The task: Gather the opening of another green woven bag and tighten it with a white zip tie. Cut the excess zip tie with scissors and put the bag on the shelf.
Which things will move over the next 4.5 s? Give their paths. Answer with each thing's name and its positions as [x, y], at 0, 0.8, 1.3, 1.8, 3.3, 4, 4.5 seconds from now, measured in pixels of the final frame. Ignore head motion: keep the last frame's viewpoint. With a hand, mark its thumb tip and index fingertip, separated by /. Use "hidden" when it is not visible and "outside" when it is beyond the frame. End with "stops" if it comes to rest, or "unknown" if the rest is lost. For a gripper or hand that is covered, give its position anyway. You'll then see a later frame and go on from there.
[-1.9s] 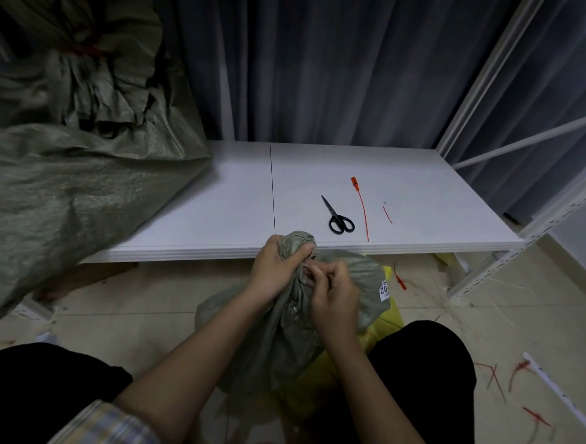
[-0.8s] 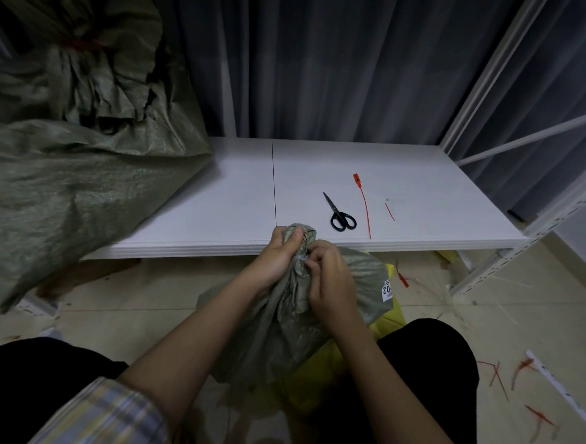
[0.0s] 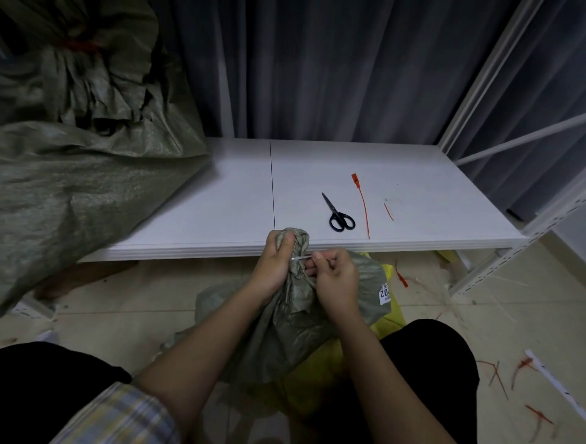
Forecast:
small green woven bag: [284, 320] [288, 307] [281, 312] [287, 309] [277, 313] stops
white zip tie: [301, 258] [298, 236] stops
black-handled scissors: [337, 215] [335, 212] [338, 209] [327, 191] [312, 260] [320, 242] [313, 249]
left hand: [290, 230]/[292, 233] [297, 237]/[289, 223] [288, 236]/[283, 221] [286, 237]/[269, 227] [282, 256]/[272, 229] [276, 238]/[284, 234] [268, 241]/[282, 236]
right hand: [316, 252]/[317, 258] [346, 215]/[341, 220] [338, 215]/[352, 215] [312, 202]/[327, 207] [299, 283]/[335, 272] [315, 272]/[345, 250] [324, 254]/[329, 245]

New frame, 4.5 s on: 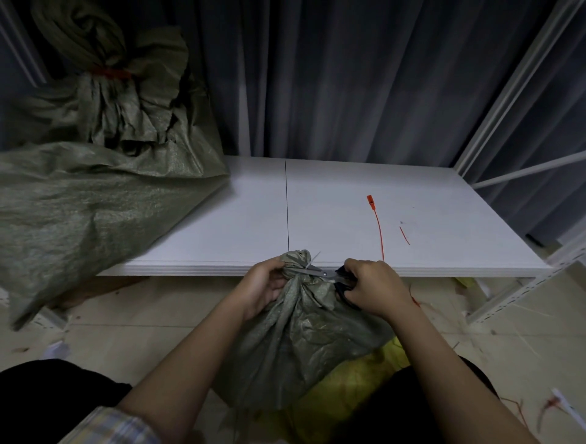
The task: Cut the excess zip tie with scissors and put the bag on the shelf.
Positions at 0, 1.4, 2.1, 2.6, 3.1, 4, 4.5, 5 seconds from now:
small green woven bag: [291, 334] [294, 335] [326, 318] [326, 318] [326, 318] [275, 324] [278, 232] [258, 267]
black-handled scissors: [330, 275] [336, 269] [408, 254] [448, 243] [426, 231] [428, 237] stops
left hand: [284, 265]/[298, 260] [297, 230]/[299, 235] [379, 221]/[383, 223] [411, 233]/[409, 234] [376, 230]/[381, 226] [230, 257]/[244, 255] [202, 226]/[200, 207] [263, 271]/[241, 239]
right hand: [341, 280]/[346, 271] [353, 276]/[359, 267] [395, 255]/[402, 275] [444, 250]/[450, 264] [435, 241]/[432, 244] [305, 282]/[295, 282] [304, 197]/[301, 182] [243, 228]/[243, 229]

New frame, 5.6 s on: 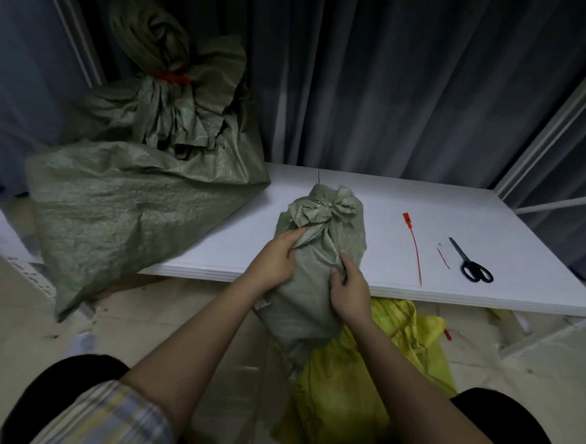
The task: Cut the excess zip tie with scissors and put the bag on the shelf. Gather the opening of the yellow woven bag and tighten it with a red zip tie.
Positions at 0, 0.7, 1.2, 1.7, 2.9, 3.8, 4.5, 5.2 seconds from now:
small green woven bag: [311, 265] [297, 237] [293, 196] [320, 215] stops
yellow woven bag: [353, 375] [353, 375] [353, 375] [350, 375] [347, 401] [333, 409] [349, 362] [355, 344]
left hand: [293, 248]/[307, 224] [251, 221]/[261, 210] [285, 233]/[291, 212] [313, 279]/[315, 254] [309, 363]/[315, 355] [359, 338]/[367, 339] [351, 277]/[362, 261] [436, 217]/[424, 211]
right hand: [333, 265]/[342, 250] [282, 280]/[322, 230] [299, 231]/[307, 203] [356, 326]/[363, 299] [371, 361]/[364, 348] [383, 362]/[360, 359] [439, 268]/[403, 252] [407, 210]/[387, 189]

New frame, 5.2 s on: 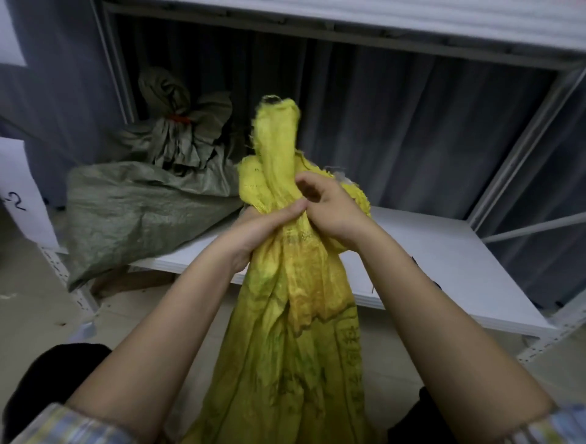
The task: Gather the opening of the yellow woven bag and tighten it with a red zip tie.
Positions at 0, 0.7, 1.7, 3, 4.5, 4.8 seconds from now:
yellow woven bag: [288, 320] [279, 299] [284, 312] [278, 362] [287, 361] [285, 372]
left hand: [302, 200]/[306, 200] [282, 198]/[276, 183] [334, 165]/[317, 147] [296, 297]/[301, 284] [284, 296]/[284, 281] [286, 284]/[285, 275]
right hand: [296, 200]/[282, 185] [310, 145]/[313, 143] [268, 202]/[277, 193] [310, 260]/[303, 259] [324, 295]/[326, 278] [280, 341]/[297, 303]

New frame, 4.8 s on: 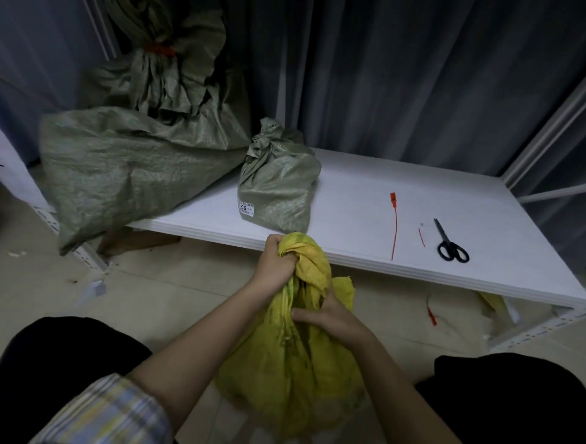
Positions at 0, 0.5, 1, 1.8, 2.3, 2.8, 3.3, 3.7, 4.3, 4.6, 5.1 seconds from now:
yellow woven bag: [291, 348] [293, 343] [300, 351] [312, 346] [325, 328] [319, 323] [321, 342] [314, 374] [313, 367] [315, 355] [317, 360]
long red zip tie: [396, 221] [396, 221] [396, 221] [396, 221] [396, 221] [391, 213] [337, 222] [288, 266] [274, 277] [281, 275] [297, 269]
left hand: [293, 252]/[291, 242] [327, 262]/[312, 246] [319, 329]/[294, 265] [338, 283]/[336, 284] [338, 280]/[334, 265] [335, 281]/[331, 265] [335, 305]/[332, 288] [335, 337]/[330, 321] [328, 319]/[323, 308] [330, 305]/[324, 299] [331, 310]/[321, 293]
right hand: [285, 316]/[306, 272] [282, 292]/[298, 273] [288, 290]/[299, 281] [304, 284]/[326, 268] [383, 243]/[379, 242] [398, 243]/[399, 241] [366, 258]/[363, 256] [353, 304]/[339, 302] [339, 315]/[335, 315] [348, 317]/[355, 325] [328, 294]/[327, 300]

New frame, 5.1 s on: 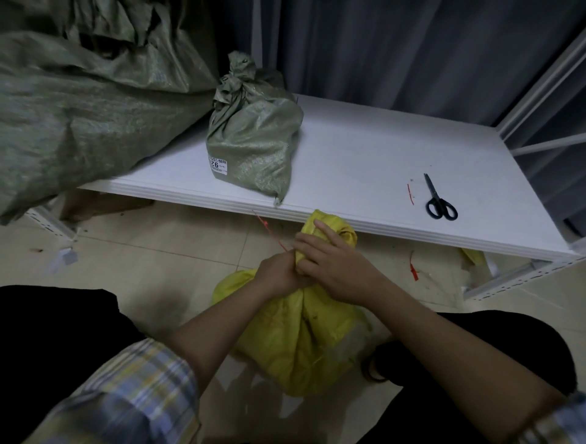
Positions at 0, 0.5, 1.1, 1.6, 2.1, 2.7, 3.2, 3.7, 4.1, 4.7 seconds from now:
long red zip tie: [274, 234] [285, 236] [306, 251] [297, 246] [296, 248] [296, 249] [295, 250] [293, 249] [285, 245] [286, 246]
left hand: [313, 274]/[303, 256] [295, 251]/[303, 254] [303, 256]/[300, 260] [295, 253]/[295, 261] [294, 256]/[297, 263] [293, 256]/[297, 263] [293, 257]/[297, 263] [291, 256]/[297, 262] [285, 253]/[290, 259] [285, 255]/[289, 259]
right hand: [309, 259]/[308, 265] [320, 268]/[321, 271] [317, 269]/[317, 269] [301, 261]/[297, 267] [302, 264]/[305, 280] [302, 265]/[307, 281] [302, 264]/[308, 280] [299, 262]/[301, 279] [295, 254]/[305, 272] [294, 252]/[291, 264]

